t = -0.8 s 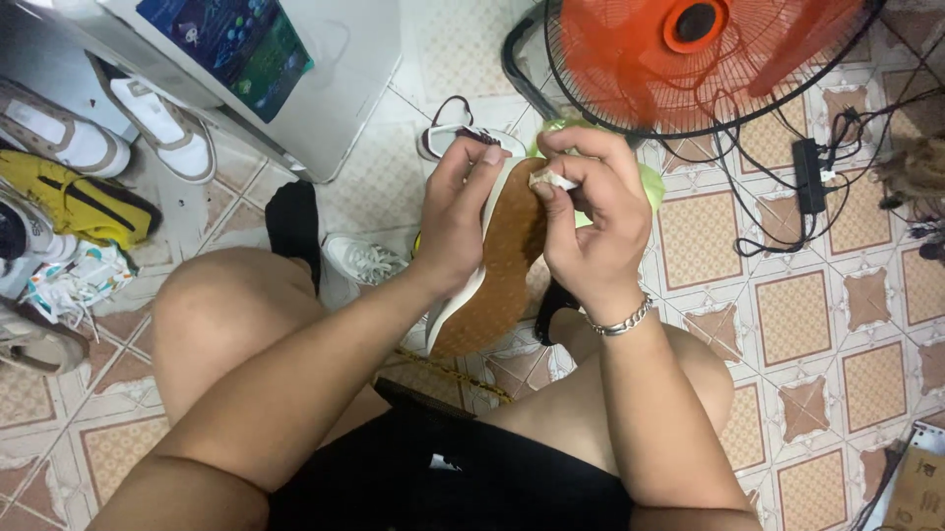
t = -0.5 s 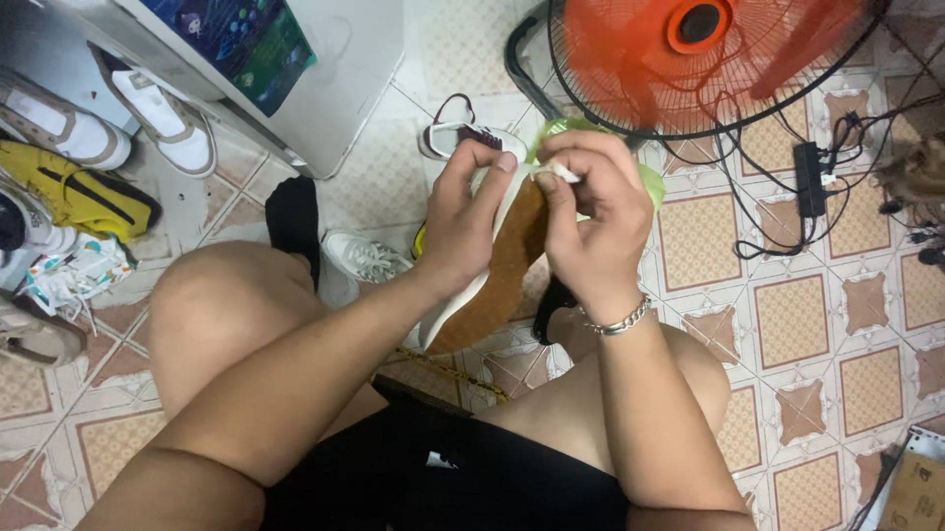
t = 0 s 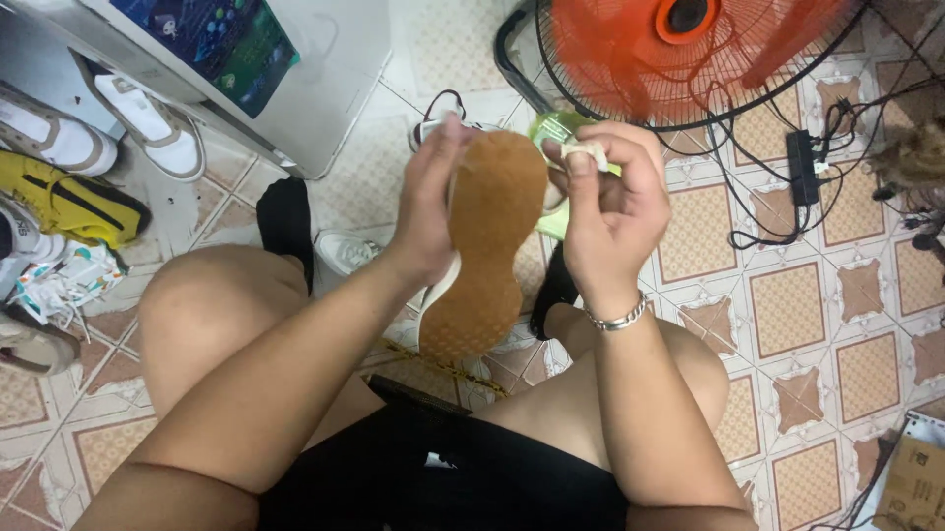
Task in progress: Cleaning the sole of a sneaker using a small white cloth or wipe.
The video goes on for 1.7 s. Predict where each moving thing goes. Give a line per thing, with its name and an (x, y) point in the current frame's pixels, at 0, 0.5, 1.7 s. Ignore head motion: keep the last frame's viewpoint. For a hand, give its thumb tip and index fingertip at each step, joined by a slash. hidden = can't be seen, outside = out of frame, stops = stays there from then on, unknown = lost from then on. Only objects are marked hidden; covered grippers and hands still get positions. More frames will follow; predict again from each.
white sneaker with brown sole: (481, 243) (472, 228) (451, 201)
small white wipe: (585, 153) (496, 195) (496, 189)
left hand: (455, 121)/(497, 149) (446, 126)/(458, 131) (379, 114)/(404, 109)
right hand: (567, 154)/(570, 151) (508, 207)/(501, 190) (496, 189)/(503, 181)

